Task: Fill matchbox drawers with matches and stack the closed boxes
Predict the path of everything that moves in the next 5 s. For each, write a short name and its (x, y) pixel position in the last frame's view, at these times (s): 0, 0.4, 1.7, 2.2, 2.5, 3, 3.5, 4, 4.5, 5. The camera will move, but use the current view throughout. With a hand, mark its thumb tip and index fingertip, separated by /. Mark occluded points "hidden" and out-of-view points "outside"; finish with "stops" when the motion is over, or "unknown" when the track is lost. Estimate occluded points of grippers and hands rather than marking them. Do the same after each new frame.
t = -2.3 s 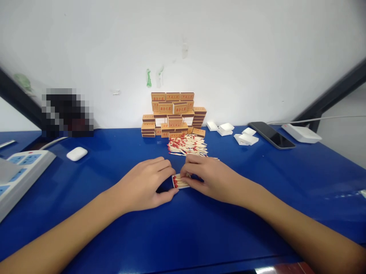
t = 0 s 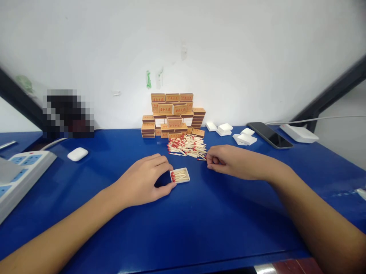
red-tipped match: hidden hidden (215, 160) (215, 162) (213, 162) (218, 164) (220, 165) (187, 174) hidden hidden
red-tipped match: hidden hidden (211, 162) (211, 162) (211, 162) (219, 165) hidden hidden hidden hidden
right hand: (210, 166)/(213, 168) (210, 150)/(207, 149) (216, 162)/(219, 163) (215, 161)/(221, 164) (209, 158)/(223, 164) (218, 162)/(223, 165) (224, 168)/(228, 170) (194, 174)/(192, 176) (186, 183)/(188, 185) (184, 177)/(186, 179)

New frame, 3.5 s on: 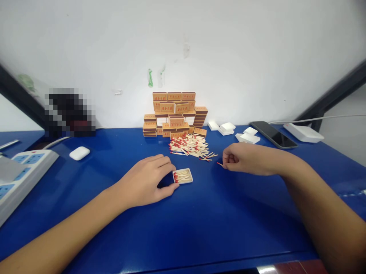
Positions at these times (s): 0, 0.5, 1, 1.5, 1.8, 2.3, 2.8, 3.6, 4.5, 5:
red-tipped match: (222, 165) (189, 174) hidden hidden hidden hidden hidden hidden hidden hidden
right hand: (227, 168)/(230, 170) (196, 174)/(194, 175) (188, 183)/(190, 185) (186, 177)/(188, 179) (187, 174)/(189, 177) (186, 181)/(189, 183) (188, 175)/(190, 179) (190, 175)/(191, 178) (217, 155)/(214, 155) (215, 156)/(216, 157)

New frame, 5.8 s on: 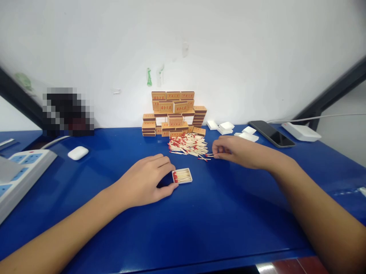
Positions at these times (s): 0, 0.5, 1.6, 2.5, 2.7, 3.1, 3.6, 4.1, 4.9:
red-tipped match: (211, 156) (210, 156) (185, 174) hidden hidden hidden hidden hidden hidden
red-tipped match: (211, 154) (210, 155) hidden (194, 170) (194, 170) (195, 169) (184, 174) hidden hidden
red-tipped match: hidden hidden hidden hidden hidden hidden hidden (205, 155) (195, 157)
right hand: (216, 155)/(217, 157) (213, 154)/(215, 157) (192, 178)/(193, 179) (192, 170)/(192, 174) (196, 169)/(202, 169) (200, 171)/(203, 174) (189, 175)/(191, 177) (208, 153)/(210, 156) (195, 159)/(196, 161)

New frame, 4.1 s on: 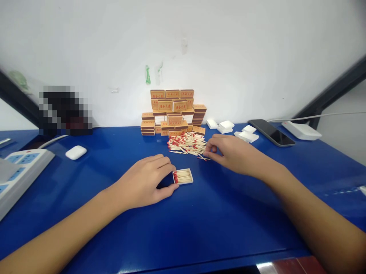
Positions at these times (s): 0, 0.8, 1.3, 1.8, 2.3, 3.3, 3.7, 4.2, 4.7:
red-tipped match: (205, 155) (195, 156) (184, 169) (180, 172) hidden hidden hidden hidden hidden
red-tipped match: hidden hidden hidden hidden (203, 159) (196, 157) (195, 159) (183, 177) hidden
right hand: (208, 153)/(210, 155) (195, 158)/(196, 161) (185, 164)/(186, 167) (184, 172)/(185, 174) (199, 151)/(203, 154) (197, 155)/(200, 158) (196, 157)/(203, 161) (184, 177)/(188, 179) (180, 177)/(181, 180)

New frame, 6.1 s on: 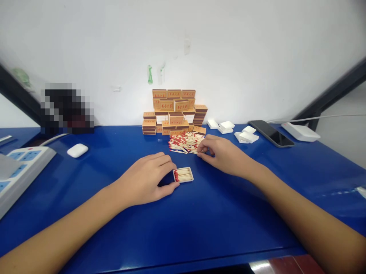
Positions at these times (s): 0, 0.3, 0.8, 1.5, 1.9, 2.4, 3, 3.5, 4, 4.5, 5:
red-tipped match: (196, 153) (195, 156) (185, 173) (182, 174) hidden hidden hidden hidden hidden hidden hidden
right hand: (201, 153)/(200, 155) (203, 156)/(202, 158) (195, 173)/(194, 175) (191, 174)/(189, 177) (183, 178)/(177, 181) (188, 178)/(178, 184) (193, 175)/(185, 182) (194, 175)/(186, 182) (195, 175)/(187, 183) (191, 176)/(189, 180) (189, 174)/(184, 176)

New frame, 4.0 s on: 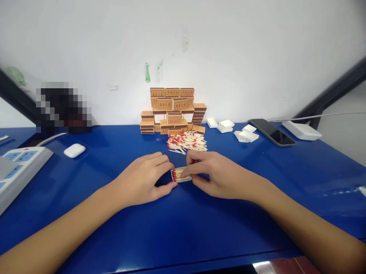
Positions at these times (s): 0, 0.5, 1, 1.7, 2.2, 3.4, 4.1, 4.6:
white matchbox drawer: (181, 175) (181, 175) (180, 174) (178, 172) (178, 172) (181, 168) (186, 155) (180, 154)
orange matchbox sleeve: (198, 129) (198, 129) (198, 129) (198, 129) (201, 127) (170, 152) (169, 155) (178, 155)
left hand: (175, 181)/(173, 173) (175, 181)/(174, 173) (174, 181)/(173, 173) (172, 179)/(171, 171) (172, 178)/(172, 169) (164, 160)/(163, 148) (163, 163)/(166, 149) (168, 163)/(171, 150)
right hand: (193, 175)/(185, 183) (189, 176)/(187, 180) (187, 174)/(182, 177) (206, 133)/(206, 129) (207, 132)/(207, 131) (191, 175)/(190, 167) (195, 162)/(194, 155) (188, 163)/(185, 153)

